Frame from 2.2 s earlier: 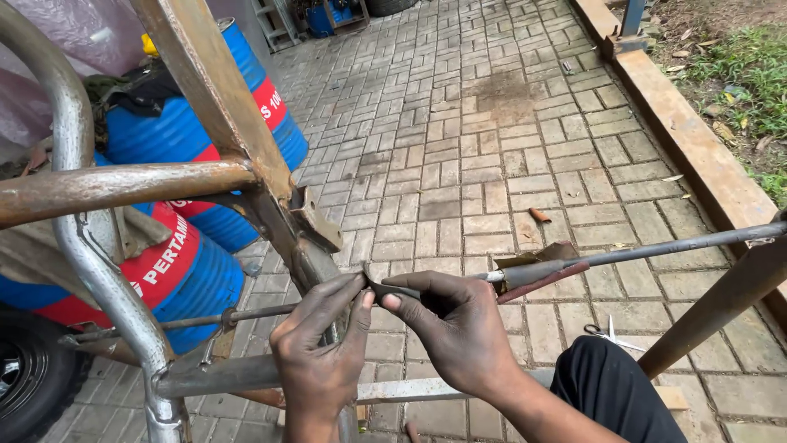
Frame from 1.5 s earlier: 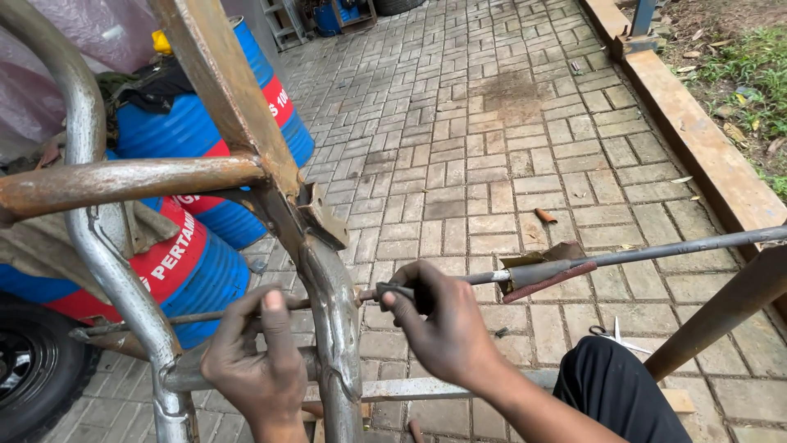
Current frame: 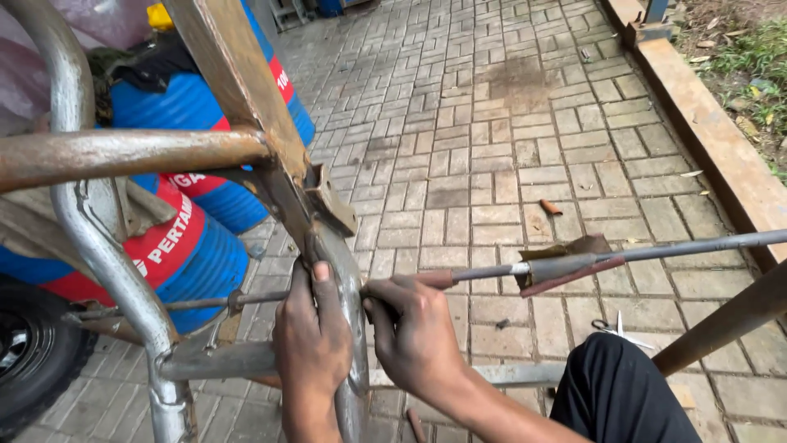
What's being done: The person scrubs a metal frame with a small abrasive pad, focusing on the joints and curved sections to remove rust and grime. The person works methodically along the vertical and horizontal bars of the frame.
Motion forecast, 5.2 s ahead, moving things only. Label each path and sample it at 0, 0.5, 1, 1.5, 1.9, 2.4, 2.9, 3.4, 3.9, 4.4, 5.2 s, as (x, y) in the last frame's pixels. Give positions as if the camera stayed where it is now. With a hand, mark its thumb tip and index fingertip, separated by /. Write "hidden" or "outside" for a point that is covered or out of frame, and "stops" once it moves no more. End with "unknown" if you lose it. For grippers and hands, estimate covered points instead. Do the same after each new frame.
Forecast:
small dark gray abrasive pad: hidden (374, 305) (380, 305) (387, 306) (382, 337) (380, 311) (372, 305) (367, 301) (375, 311) (373, 304) (369, 302)
left hand: (320, 267)/(331, 270) (319, 261)/(326, 246) (321, 260)/(329, 257) (319, 263)/(330, 258) (320, 262)/(330, 266) stops
right hand: (374, 299)/(359, 301) (377, 306)/(367, 303) (380, 313)/(365, 309) (375, 303)/(367, 294) (380, 334)/(370, 332) (383, 311)/(372, 305) (378, 310)/(370, 304) (377, 305)/(373, 303) (386, 316)/(380, 315) (385, 309)/(375, 312) (381, 313)/(367, 303)

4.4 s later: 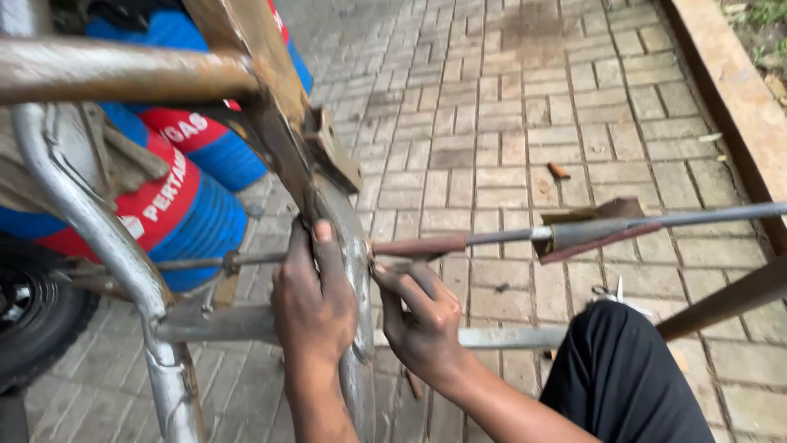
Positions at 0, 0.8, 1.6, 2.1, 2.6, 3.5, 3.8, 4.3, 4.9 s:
small dark gray abrasive pad: (375, 269) (372, 268) (368, 225) (365, 221) (361, 216) hidden hidden hidden (257, 235)
left hand: (320, 227)/(332, 235) (317, 228)/(331, 228) (322, 223)/(331, 216) (323, 222)/(333, 220) (320, 223)/(327, 209) (291, 235)/(344, 240) (286, 244)/(321, 207) (263, 259)/(309, 214) (261, 244)/(272, 235)
right hand: (388, 276)/(377, 279) (384, 279)/(369, 269) (377, 216)/(372, 232) (387, 214)/(381, 241) (358, 210)/(361, 219) (343, 277)/(321, 259) (357, 263)/(319, 251) (342, 290)/(329, 281) (363, 194)/(333, 184)

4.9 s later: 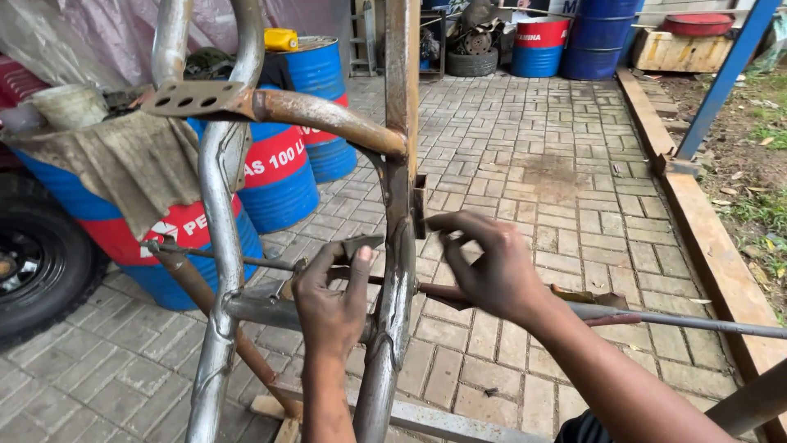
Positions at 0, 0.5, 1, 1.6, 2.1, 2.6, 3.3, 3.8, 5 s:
small dark gray abrasive pad: (359, 245) (375, 276) (365, 259) (364, 278) stops
left hand: (363, 251)/(367, 249) (384, 288)/(368, 295) (377, 262)/(366, 253) (378, 278)/(370, 286) (385, 261)/(376, 267) (388, 257)/(376, 268) (389, 258)/(377, 277) stops
right hand: (442, 237)/(424, 224) (449, 267)/(455, 274) (446, 268)/(451, 271) (445, 268)/(447, 270) (446, 266)/(449, 268) (444, 266)/(450, 266) (450, 261)/(456, 258) (449, 263)/(456, 260) (447, 268)/(454, 273)

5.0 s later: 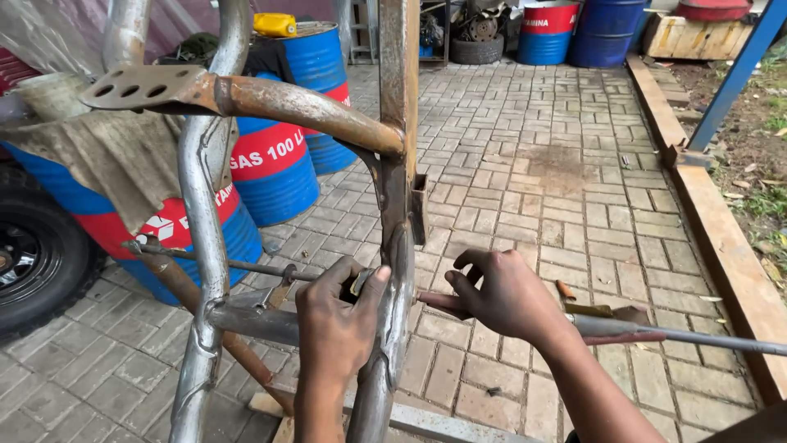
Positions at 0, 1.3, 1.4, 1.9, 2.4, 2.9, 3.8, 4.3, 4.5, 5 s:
small dark gray abrasive pad: (363, 282) (366, 289) (365, 294) (365, 293) (371, 286) (351, 277) (373, 300) (370, 302) (374, 297) (366, 297)
left hand: (386, 270)/(373, 290) (389, 275)/(374, 298) (386, 281)/(370, 299) (386, 282)/(373, 291) (385, 278)/(375, 272) (364, 271)/(357, 285) (385, 295)/(374, 298) (387, 300)/(373, 280) (384, 290)/(375, 281) (385, 292)/(374, 299)

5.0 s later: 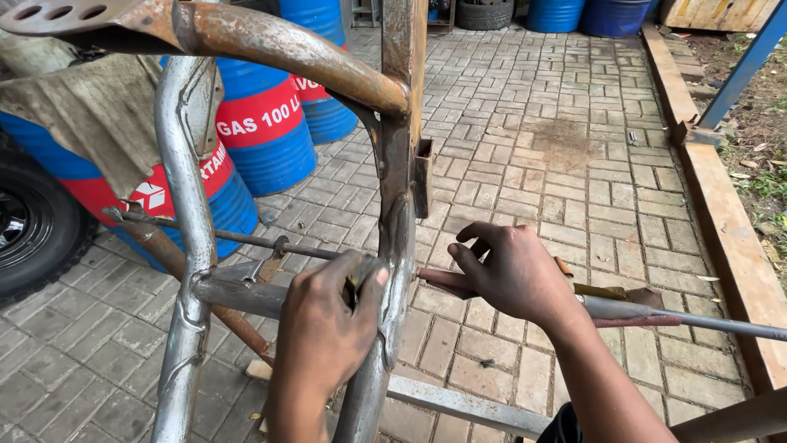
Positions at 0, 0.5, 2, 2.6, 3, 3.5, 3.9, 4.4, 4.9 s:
small dark gray abrasive pad: (363, 273) (359, 259) (365, 243) (365, 228) (369, 219) (362, 212) (357, 202) (367, 194) (390, 197)
left hand: (384, 269)/(372, 275) (376, 258)/(358, 245) (377, 247)/(357, 227) (373, 231)/(364, 217) (393, 220)/(387, 207) (389, 208)/(367, 222) (391, 199)/(362, 214) (400, 184)/(354, 215) (381, 190)/(385, 236)
right hand: (453, 247)/(461, 253) (459, 253)/(459, 248) (448, 260)/(454, 266) (452, 258)/(452, 261) (448, 260)/(452, 262) (450, 255)/(451, 257) (452, 260)/(446, 259) (444, 256)/(451, 263) (402, 216)/(393, 181)

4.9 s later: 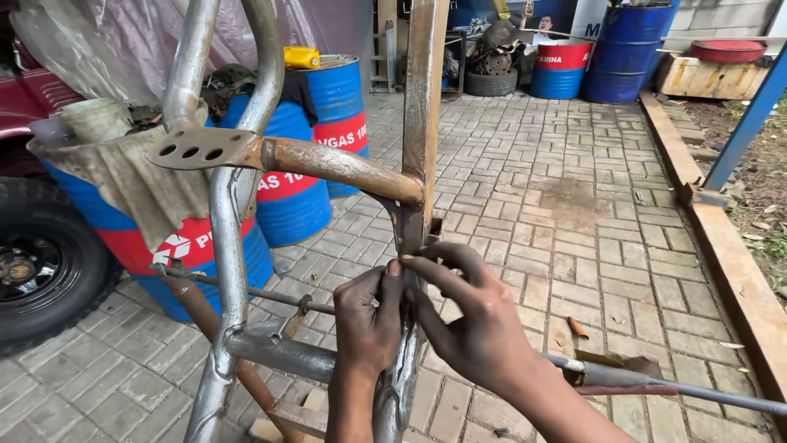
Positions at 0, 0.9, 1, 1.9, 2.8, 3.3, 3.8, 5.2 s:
small dark gray abrasive pad: (403, 273) (396, 266) (410, 246) hidden hidden hidden (419, 247) hidden
left hand: (396, 266)/(398, 306) (351, 283)/(379, 267) (365, 276)/(370, 242) (425, 314)/(420, 287) (425, 317)/(421, 302) (427, 315)/(424, 296) (427, 315)/(426, 289) (428, 316)/(423, 298)
right hand: (413, 291)/(406, 261) (420, 265)/(409, 261) (424, 250)/(421, 243) (416, 258)/(408, 263) (410, 263)/(403, 262) (418, 232)/(415, 246) (422, 239)/(423, 251) (416, 232)/(412, 233)

